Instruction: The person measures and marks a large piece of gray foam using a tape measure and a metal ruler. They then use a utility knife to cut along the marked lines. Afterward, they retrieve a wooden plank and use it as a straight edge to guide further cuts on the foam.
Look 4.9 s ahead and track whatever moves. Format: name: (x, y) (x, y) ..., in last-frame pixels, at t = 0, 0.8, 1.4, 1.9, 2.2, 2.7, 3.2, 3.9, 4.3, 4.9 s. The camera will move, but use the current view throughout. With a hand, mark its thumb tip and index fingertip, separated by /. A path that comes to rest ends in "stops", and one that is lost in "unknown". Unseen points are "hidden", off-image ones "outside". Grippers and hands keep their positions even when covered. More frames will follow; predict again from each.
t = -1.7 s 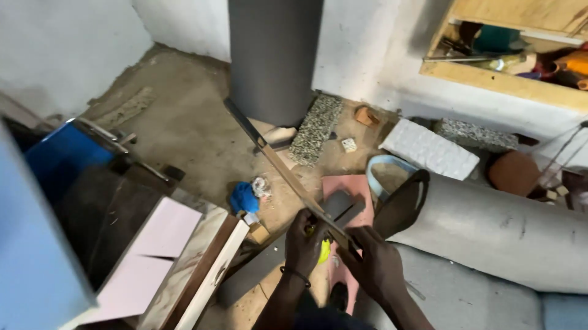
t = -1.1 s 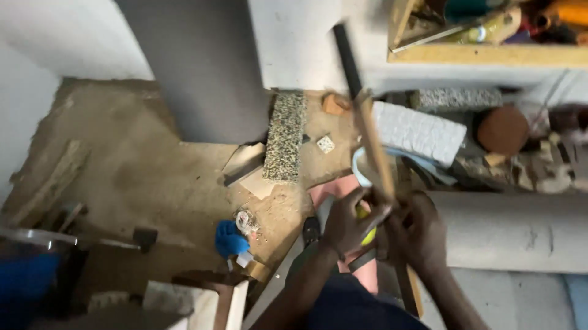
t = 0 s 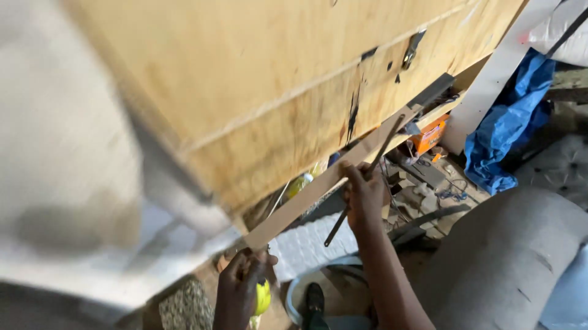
wooden strip with black end: (349, 161) (335, 125) (338, 127) (340, 127) (353, 135) (342, 124) (342, 125) (372, 177) (416, 306) outside
yellow tape measure: (261, 296) (264, 202) (267, 206) (268, 205) (259, 215) (267, 208) (267, 208) (254, 232) (284, 288) outside
thin hacksaw blade: (366, 179) (365, 129) (369, 129) (370, 130) (379, 136) (367, 128) (373, 124) (394, 186) outside outside
left hand: (262, 255)/(271, 261) (253, 180)/(256, 177) (257, 184)/(262, 192) (259, 183)/(263, 191) (251, 191)/(254, 194) (260, 187)/(266, 190) (260, 188)/(268, 192) (270, 215)/(275, 220) (285, 294)/(289, 283) outside
right hand: (343, 164)/(358, 173) (352, 121)/(352, 126) (355, 122)/(354, 124) (357, 123)/(364, 128) (363, 128)/(374, 136) (360, 111)/(361, 119) (359, 115)/(361, 121) (400, 171)/(394, 181) (426, 310)/(402, 296) outside

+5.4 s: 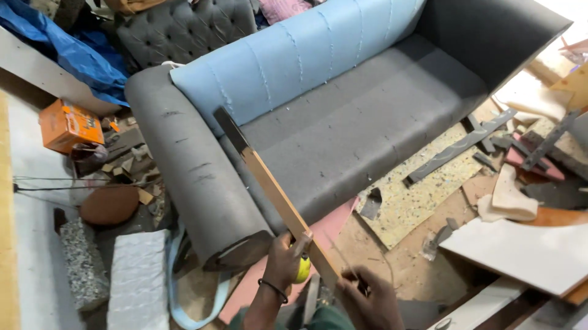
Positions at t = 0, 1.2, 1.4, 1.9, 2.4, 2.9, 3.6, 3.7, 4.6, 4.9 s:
wooden strip with black end: (280, 200) (317, 167) (320, 165) (297, 159) (298, 148) (296, 149) (296, 156) (295, 158) (295, 152) (298, 150)
yellow tape measure: (302, 269) (308, 206) (295, 198) (269, 182) stops
thin hacksaw blade: (354, 273) (353, 203) (353, 197) (324, 186) (329, 177) (333, 185) (337, 199) (336, 202) (334, 188) (329, 158)
left hand: (309, 234)/(305, 245) (307, 199)/(300, 197) (288, 194)/(282, 191) (295, 156)/(280, 143) (296, 151)/(281, 129) (294, 153)/(278, 131) (298, 146)/(278, 130) (296, 144)/(278, 129) (297, 151)/(278, 129) (298, 150)/(280, 129)

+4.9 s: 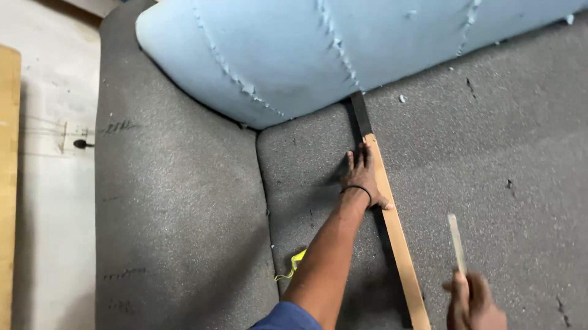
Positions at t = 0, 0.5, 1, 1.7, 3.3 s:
wooden strip with black end: (390, 209) (386, 200) (387, 200) (385, 188) (386, 198)
thin hacksaw blade: (462, 275) (407, 172) (390, 146) (407, 202) outside
right hand: (459, 275)/(453, 279) (395, 165)/(401, 144) (381, 141)/(377, 126) (394, 187)/(391, 176) outside

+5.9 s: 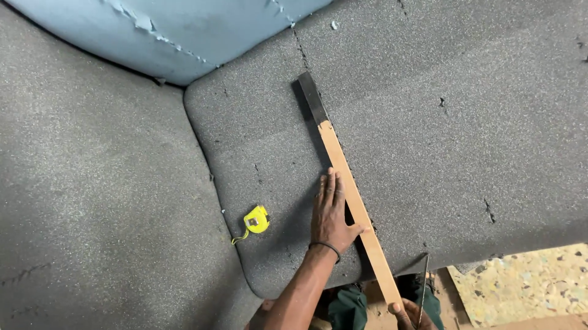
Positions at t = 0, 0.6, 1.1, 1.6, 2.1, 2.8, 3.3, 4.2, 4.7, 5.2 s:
wooden strip with black end: (351, 192) (340, 171) (343, 180) (343, 177) (343, 177) (349, 183) (354, 186) (325, 184) (248, 184) (249, 181)
yellow tape measure: (256, 219) (256, 219) (256, 219) (256, 219) (256, 219) (256, 219) (265, 209) (367, 155) stops
thin hacksaw blade: hidden (425, 304) (395, 288) (403, 317) (411, 323) (421, 304) (398, 293) (326, 279) (293, 272) (316, 294)
left hand: (366, 229)/(337, 174) (364, 226)/(335, 172) (362, 226)/(332, 171) (363, 226)/(334, 170) (364, 225)/(335, 171) (367, 223)/(336, 175) (279, 217)/(256, 194) (298, 162)/(301, 164) (259, 172)/(227, 155) (271, 223)/(242, 173)

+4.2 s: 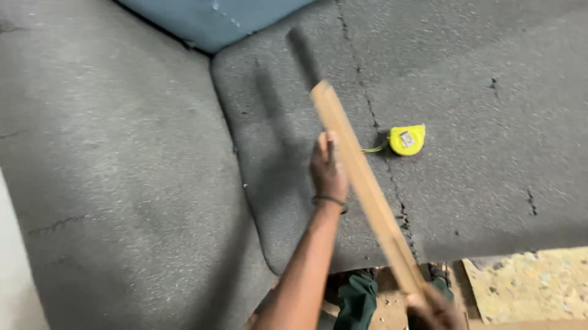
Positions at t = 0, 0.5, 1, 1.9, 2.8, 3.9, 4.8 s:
wooden strip with black end: (356, 165) (273, 161) (275, 158) (273, 157) (284, 161) (277, 162) (284, 168)
thin hacksaw blade: (348, 262) (313, 254) (335, 277) (332, 291) (334, 265) (317, 296) (338, 288)
left hand: (335, 138)/(335, 141) (285, 150)/(253, 130) (293, 203)/(268, 149) (292, 202)/(267, 148) (296, 201)/(270, 146) (290, 216)/(268, 158) (294, 215)/(272, 163)
right hand: (414, 296)/(412, 291) (308, 261)/(316, 256) (309, 274)/(318, 272) (307, 282)/(313, 285) (311, 264)/(320, 269) (308, 275)/(310, 279) (321, 290)/(328, 276)

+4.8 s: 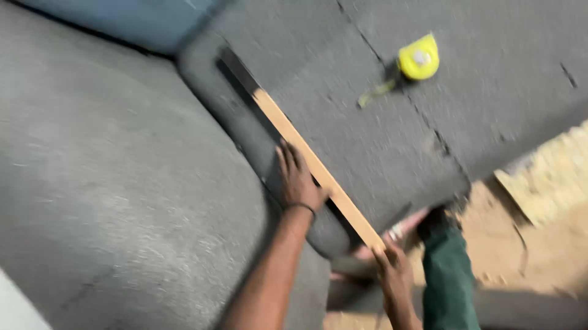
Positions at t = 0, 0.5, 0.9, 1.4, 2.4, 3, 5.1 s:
wooden strip with black end: (302, 147) (314, 155) (310, 153) (312, 150) (300, 139) stops
thin hacksaw blade: (405, 243) (411, 236) (404, 216) (281, 81) hidden (396, 259) hidden
left hand: (334, 189)/(293, 144) (340, 192)/(294, 141) (339, 192)/(295, 141) (342, 192)/(297, 141) (335, 193)/(296, 143) (338, 193)/(293, 142) (287, 112)/(250, 87)
right hand: (386, 252)/(386, 237) (382, 225)/(380, 228) (399, 218)/(397, 224) (285, 92)/(275, 77) (345, 193)/(336, 174) (410, 286)/(398, 256) unknown

